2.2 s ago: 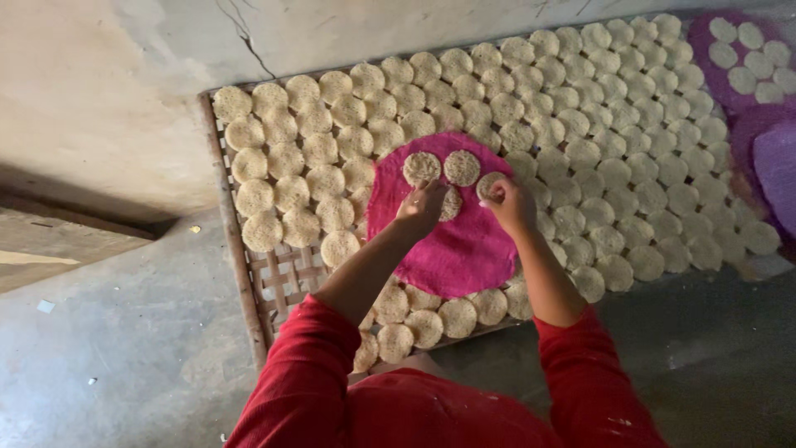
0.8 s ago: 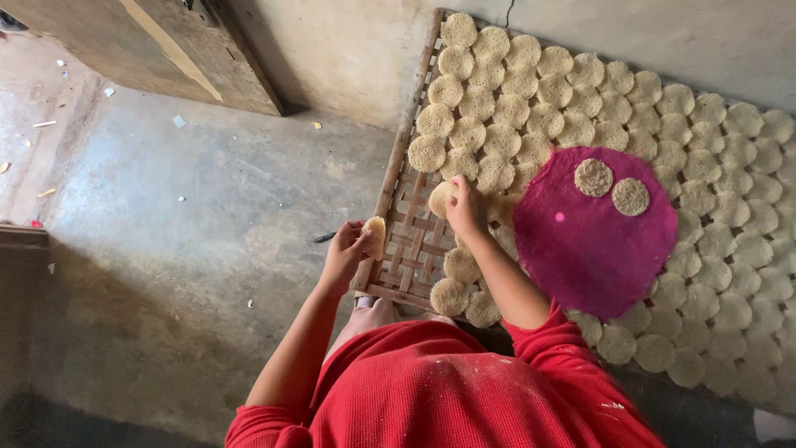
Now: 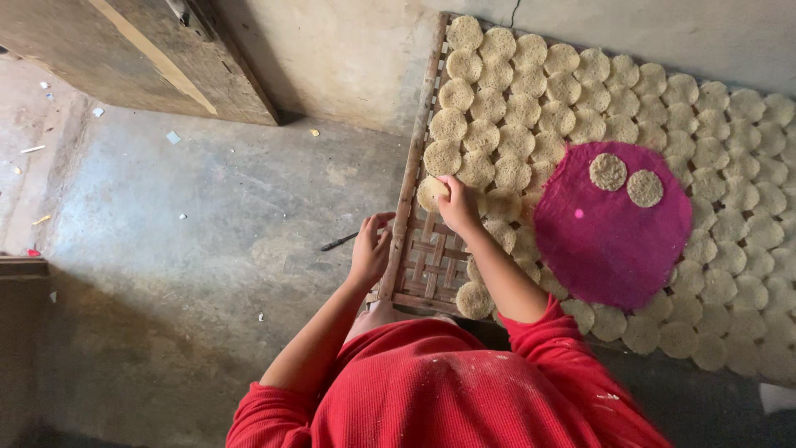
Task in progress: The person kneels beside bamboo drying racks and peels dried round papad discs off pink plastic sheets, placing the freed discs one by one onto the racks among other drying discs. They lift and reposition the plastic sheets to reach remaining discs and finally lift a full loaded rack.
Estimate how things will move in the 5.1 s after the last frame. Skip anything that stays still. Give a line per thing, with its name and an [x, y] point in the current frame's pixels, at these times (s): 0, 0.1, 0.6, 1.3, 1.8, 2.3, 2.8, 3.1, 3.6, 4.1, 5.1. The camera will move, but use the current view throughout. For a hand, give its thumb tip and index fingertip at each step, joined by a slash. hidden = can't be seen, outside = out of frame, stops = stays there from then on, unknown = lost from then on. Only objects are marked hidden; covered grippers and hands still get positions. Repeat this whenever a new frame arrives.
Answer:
pink plastic sheet: [612, 225] [612, 225] [612, 225] [612, 225] [607, 188] [522, 148] [467, 184] [498, 207] [669, 318] [666, 331] [697, 357]
round papad disc: [607, 172] [607, 172] [607, 171] [598, 164] [560, 123] [452, 113] [442, 142] [445, 168] [432, 223] [432, 230] [426, 228]
round papad disc: [644, 188] [644, 188] [644, 188] [674, 184] [663, 203] [454, 245] [458, 239] stops
left hand: [387, 229]/[392, 215] [384, 231]/[388, 220] [475, 221]/[482, 211] [602, 171]/[605, 163] [550, 103]/[555, 100] [428, 100]/[441, 97] [420, 130]/[434, 127] [426, 150]/[433, 148] [434, 210]/[436, 202] [426, 223]/[430, 210] [610, 316]/[612, 298]
right hand: [435, 190]/[435, 175] [440, 188]/[440, 167] [582, 181]/[607, 167] [692, 162]/[681, 165] [666, 199]/[666, 184] [446, 235]/[448, 220] [448, 226]/[466, 202] [533, 216]/[532, 201] [701, 325]/[708, 311] [700, 345]/[717, 336] [733, 398]/[726, 378]

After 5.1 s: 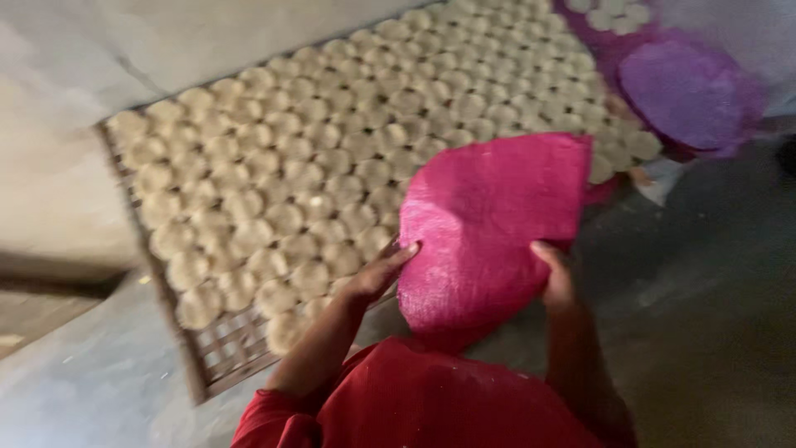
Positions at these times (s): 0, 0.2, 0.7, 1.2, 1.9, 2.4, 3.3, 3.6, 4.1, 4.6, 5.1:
pink plastic sheet: [488, 233] [541, 227] [652, 154] [681, 103] [639, 91] [639, 91] hidden hidden hidden hidden hidden
pink plastic sheet: [606, 17] [606, 17] [606, 17] [606, 17] [583, 15] outside [348, 189] stops
round papad disc: hidden hidden [580, 2] [580, 2] [580, 2] [580, 2] [580, 2] [320, 216] [329, 256] [295, 298] [267, 314]
left hand: [412, 252]/[415, 235] [481, 219]/[478, 210] [574, 140]/[572, 121] [614, 97]/[607, 67] [594, 78]/[580, 70] [541, 158]/[534, 146] [423, 399]/[410, 396] [354, 345]/[343, 337] [297, 303]/[316, 288] [246, 340]/[259, 325] [221, 379]/[228, 366]
right hand: [539, 240]/[530, 228] [605, 240]/[602, 233] [733, 158]/[742, 142] [736, 81]/[750, 65] outside/[625, 3] outside [375, 146]/[373, 141] [324, 220]/[318, 200] [317, 276]/[319, 268] [269, 312]/[271, 299] [263, 287]/[255, 269]

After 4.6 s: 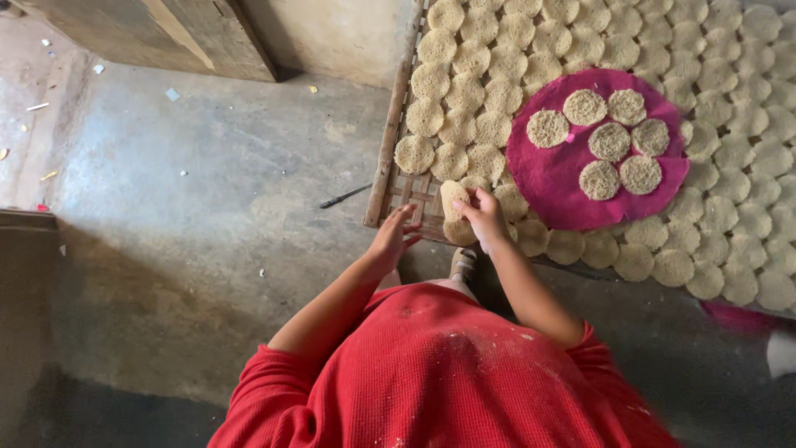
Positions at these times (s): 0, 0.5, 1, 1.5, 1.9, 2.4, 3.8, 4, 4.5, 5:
round papad disc: [547, 128] [547, 128] [541, 130] [429, 208] [431, 219] stops
round papad disc: [599, 179] [599, 179] [599, 179] [599, 179] [599, 179] [616, 178] [406, 187] stops
left hand: [409, 204]/[419, 199] [373, 217]/[380, 211] [376, 225]/[380, 219] [391, 223]/[396, 217] [409, 226]/[408, 215] [416, 215]/[406, 205] [359, 235]/[355, 225] [373, 215]/[371, 206] [414, 139]/[409, 127] [418, 155]/[412, 133]
right hand: [447, 198]/[451, 188] [458, 175]/[467, 156] [547, 126]/[551, 112] [436, 223]/[435, 216] [535, 194]/[549, 183] [625, 167]/[633, 163] [600, 154]/[637, 155] [610, 161]/[639, 161] [440, 117]/[444, 103] [427, 100]/[435, 86]

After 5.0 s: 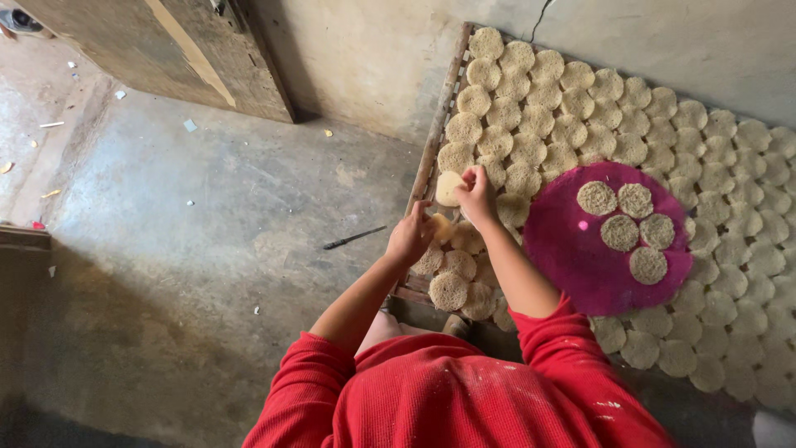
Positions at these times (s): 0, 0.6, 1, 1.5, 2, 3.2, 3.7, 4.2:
round papad disc: [438, 228] [439, 205] [444, 214] stops
round papad disc: [647, 265] [647, 265] [647, 265] [647, 265] [647, 265] [598, 271] [413, 283] [452, 282]
left hand: [437, 224]/[433, 203] [445, 209]/[448, 192] [435, 208]/[440, 189] [415, 226]/[420, 218] [415, 237]/[413, 226] [331, 308]/[332, 301] [316, 321]/[317, 314] [329, 308]/[327, 300]
right hand: [452, 175]/[460, 164] [446, 173]/[454, 158] [446, 211]/[447, 202] [439, 231]/[447, 225] [432, 238]/[435, 231] [604, 271]/[613, 261] [417, 270]/[417, 254] [562, 246]/[577, 239]

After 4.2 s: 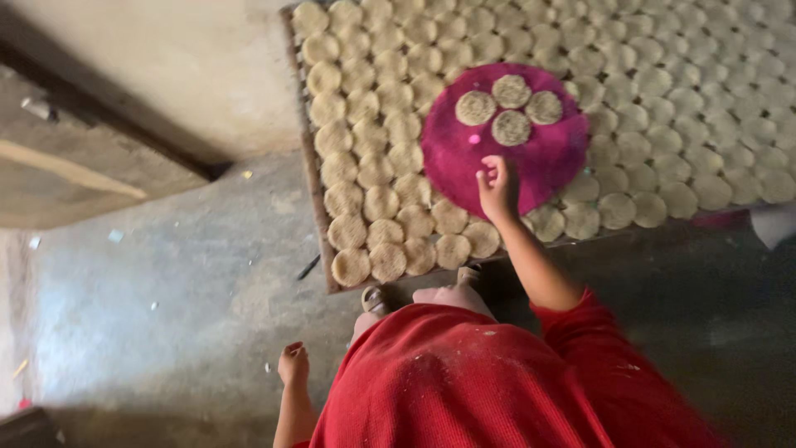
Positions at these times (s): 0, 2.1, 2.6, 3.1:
bamboo drying rack: [547, 124] [544, 114] [576, 76] [560, 73]
left hand: [305, 332]/[302, 326] [446, 257]/[436, 242] [460, 197]/[453, 189] [455, 210]/[439, 191]

